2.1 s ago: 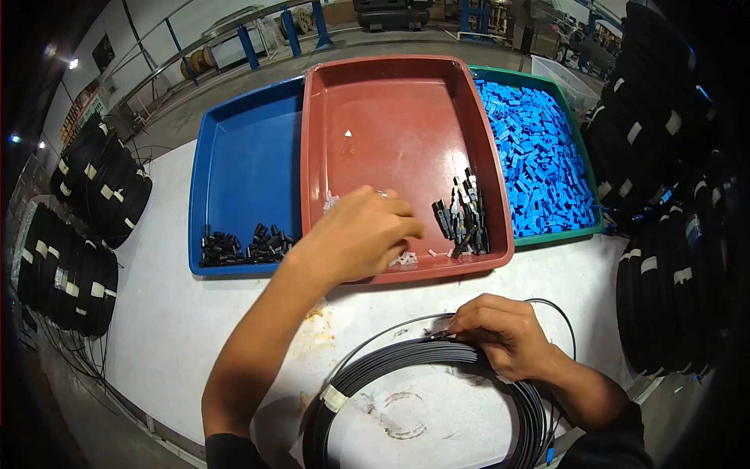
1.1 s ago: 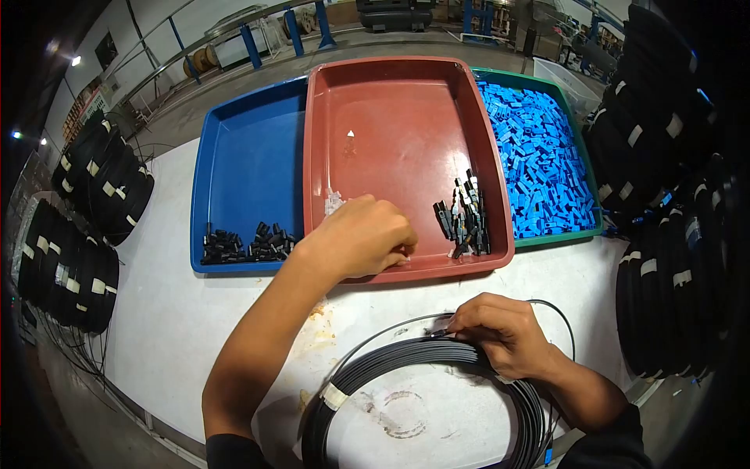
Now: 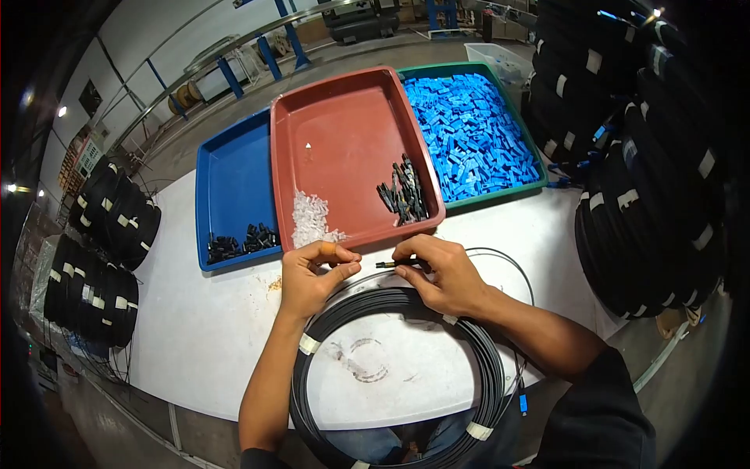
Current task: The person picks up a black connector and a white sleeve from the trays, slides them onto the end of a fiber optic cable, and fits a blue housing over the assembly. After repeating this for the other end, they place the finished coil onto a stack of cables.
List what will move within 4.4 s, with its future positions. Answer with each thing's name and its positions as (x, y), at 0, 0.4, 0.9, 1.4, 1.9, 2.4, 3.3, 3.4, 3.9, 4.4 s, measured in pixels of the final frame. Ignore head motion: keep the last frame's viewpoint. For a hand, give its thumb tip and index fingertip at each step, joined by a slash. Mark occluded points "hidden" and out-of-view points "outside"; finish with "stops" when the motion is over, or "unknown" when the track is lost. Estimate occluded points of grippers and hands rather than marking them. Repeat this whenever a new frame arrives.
black connector: (388, 265) (385, 267) (385, 270) (387, 271) (387, 281) (387, 290) (388, 288) (387, 287) (388, 287) (381, 282)
small translucent white sleeve: (359, 261) (373, 271) (374, 273) (376, 275) (371, 289) (374, 297) hidden hidden hidden hidden
left hand: (359, 267)/(353, 257) (365, 279)/(364, 271) (369, 279)/(368, 270) (373, 280)/(371, 264) (382, 309)/(374, 269) (388, 316)/(383, 280) (388, 312)/(384, 274) (387, 311)/(383, 274) (387, 313)/(384, 274) (384, 309)/(375, 259)
right hand: (403, 271)/(402, 258) (400, 274)/(400, 262) (404, 274)/(401, 265) (403, 274)/(402, 263) (400, 280)/(403, 271) (405, 286)/(408, 278) (406, 285)/(409, 279) (406, 285)/(409, 279) (403, 287)/(410, 280) (390, 287)/(397, 279)

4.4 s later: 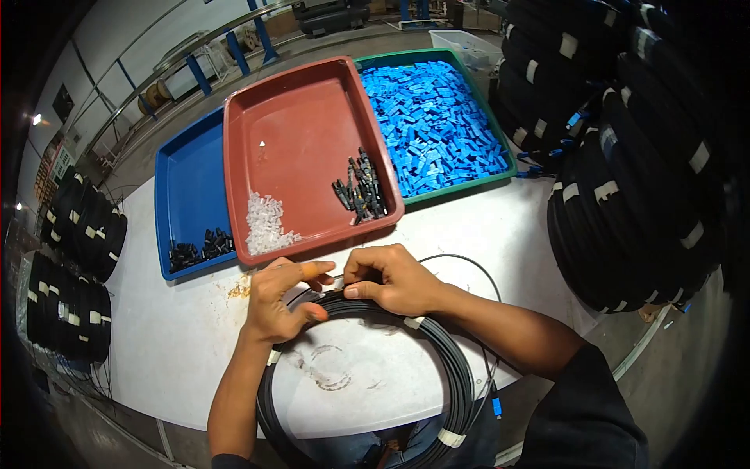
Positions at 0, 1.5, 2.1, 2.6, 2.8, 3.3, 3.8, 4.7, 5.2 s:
coiled black fiber optic cable: (352, 307) (346, 300) (348, 300) (346, 301) (345, 300) (344, 304) (331, 308) stops
blue connector housing: hidden hidden hidden hidden hidden (385, 134) (284, 258) (308, 284) (308, 283)
left hand: (336, 320)/(327, 264) (434, 135)/(452, 117) (459, 144)/(472, 131) (417, 125)/(427, 120) (411, 124)/(421, 122) (382, 148)/(394, 126) (282, 264)/(285, 244) (321, 287)/(313, 278) (321, 291)/(314, 284)
right hand: (346, 292)/(353, 283) (347, 292)/(353, 282) (345, 295)/(353, 283) (345, 295)/(353, 283) (347, 294)/(353, 283) (346, 292)/(353, 282) (349, 282)/(352, 271) (348, 291)/(337, 279) (347, 296)/(333, 282)

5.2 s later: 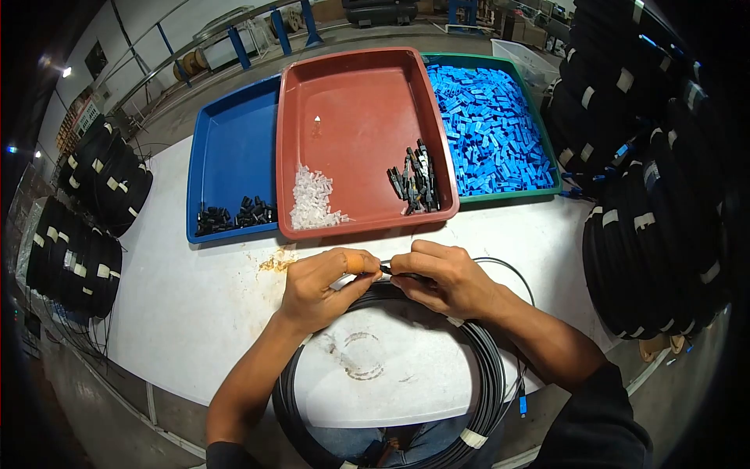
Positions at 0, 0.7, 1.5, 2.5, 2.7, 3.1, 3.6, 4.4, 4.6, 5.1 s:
black connector: (386, 270) (386, 265) (392, 258) (389, 261) (397, 267) (396, 265) (396, 267) (395, 270) (399, 266) (401, 264)
blue connector housing: (361, 266) (362, 265) (342, 249) (366, 261) (375, 269) (376, 273) (369, 275) (374, 276) (379, 275) (381, 274)
left hand: (373, 275)/(370, 267) (375, 271)/(368, 260) (353, 255)/(332, 240) (362, 271)/(355, 251) (369, 277)/(364, 256) (375, 282)/(372, 265) (374, 283)/(371, 259) (384, 279)/(384, 255) stops
right hand: (399, 285)/(389, 268) (400, 281)/(394, 266) (402, 269)/(406, 255) (403, 270)/(406, 257) (401, 275)/(403, 260) (405, 271)/(413, 255) (408, 271)/(409, 260) (405, 269)/(408, 262) (406, 266)/(407, 259) (412, 265)/(409, 257)

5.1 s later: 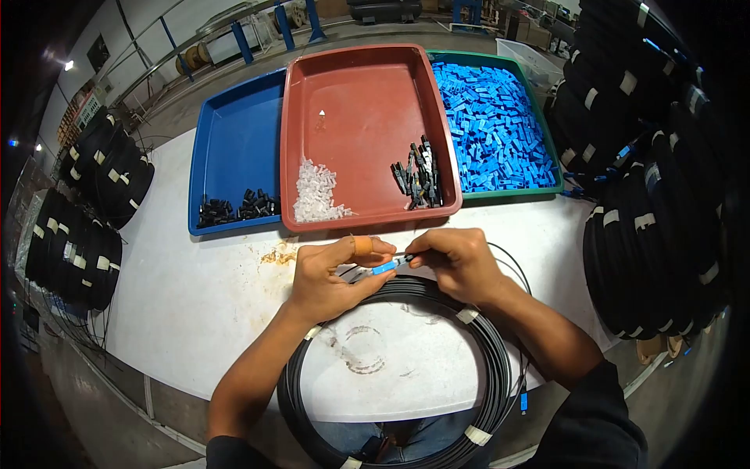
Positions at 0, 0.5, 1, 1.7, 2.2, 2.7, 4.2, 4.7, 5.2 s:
black connector: (404, 258) (400, 258) (400, 269) (400, 273) (403, 277) (403, 278) (403, 273) (402, 278) (401, 280)
left hand: (391, 275)/(388, 248) (389, 272)/(383, 238) (387, 276)/(389, 265) (395, 285)/(388, 285) (396, 289)/(393, 285) (396, 288)/(395, 283) (397, 283)/(393, 276) (394, 286)/(386, 286) (393, 284)/(388, 285)
right hand: (415, 259)/(412, 251) (417, 258)/(408, 252) (412, 271)/(410, 259) (408, 278)/(403, 265) (420, 283)/(414, 274) (421, 283)/(416, 279) (422, 278)/(420, 272) (422, 286)/(417, 281) (420, 283)/(416, 280)

